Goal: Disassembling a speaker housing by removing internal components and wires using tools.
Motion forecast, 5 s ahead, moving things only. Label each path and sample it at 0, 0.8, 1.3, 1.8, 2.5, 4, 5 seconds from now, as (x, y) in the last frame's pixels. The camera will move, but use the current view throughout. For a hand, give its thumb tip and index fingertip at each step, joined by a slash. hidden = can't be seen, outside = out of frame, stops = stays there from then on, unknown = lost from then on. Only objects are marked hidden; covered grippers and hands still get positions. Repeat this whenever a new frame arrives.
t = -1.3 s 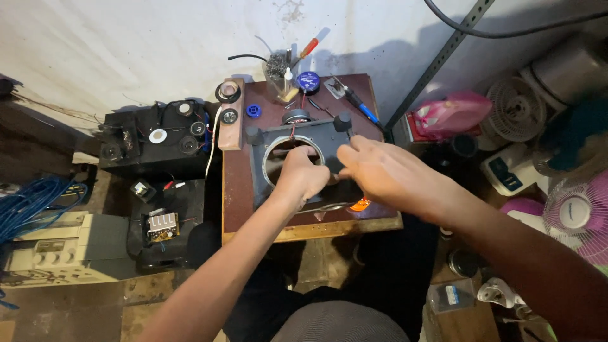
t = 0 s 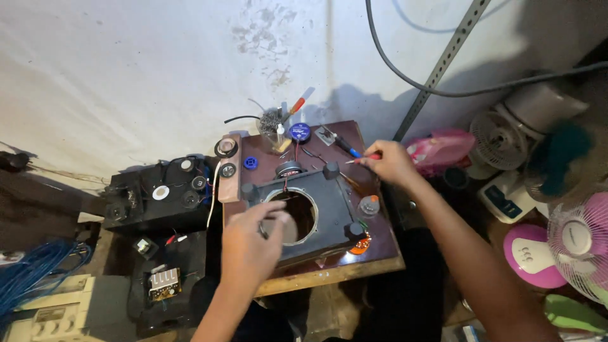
small red-handled screwdriver: (367, 159) (354, 166) (347, 171) stops
orange screwdriver bit holder: (361, 245) (361, 245) (361, 245) (361, 245) (375, 231) (339, 124) (339, 124)
left hand: (285, 217)/(285, 203) (260, 207)/(241, 182) (262, 204)/(245, 187) (268, 217)/(250, 192) (268, 220)/(254, 195) (270, 218)/(253, 196) (289, 268)/(258, 250)
right hand: (360, 161)/(366, 158) (338, 172)/(342, 159) (355, 179)/(352, 169) (371, 250)/(366, 227) (368, 244)/(375, 218) (346, 260)/(344, 237) (328, 194)/(321, 181)

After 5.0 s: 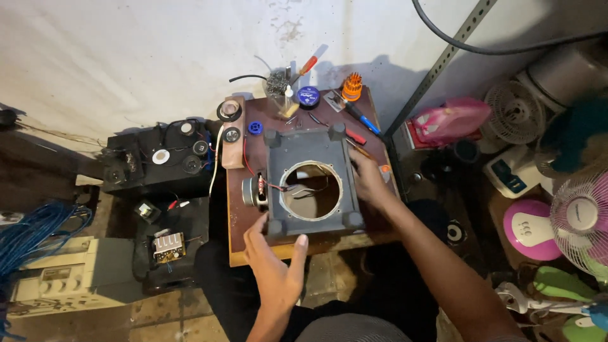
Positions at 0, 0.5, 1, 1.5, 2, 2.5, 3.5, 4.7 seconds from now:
clear plastic cap with orange tip: (384, 173) (379, 174) (380, 159) (367, 62) (358, 65) (354, 69) (353, 77) (353, 77)
left hand: (301, 236)/(267, 217) (272, 248)/(251, 221) (274, 162)/(256, 133) (279, 158)/(260, 131) (278, 158)/(258, 132) (277, 156)/(258, 131) (270, 152)/(255, 134) (277, 241)/(282, 198)
right hand: (339, 163)/(332, 149) (376, 172)/(377, 153) (380, 167)/(386, 152) (362, 72)/(374, 56) (355, 72)/(364, 61) (361, 71)/(374, 57) (361, 198)/(359, 193) (358, 224)/(352, 194)

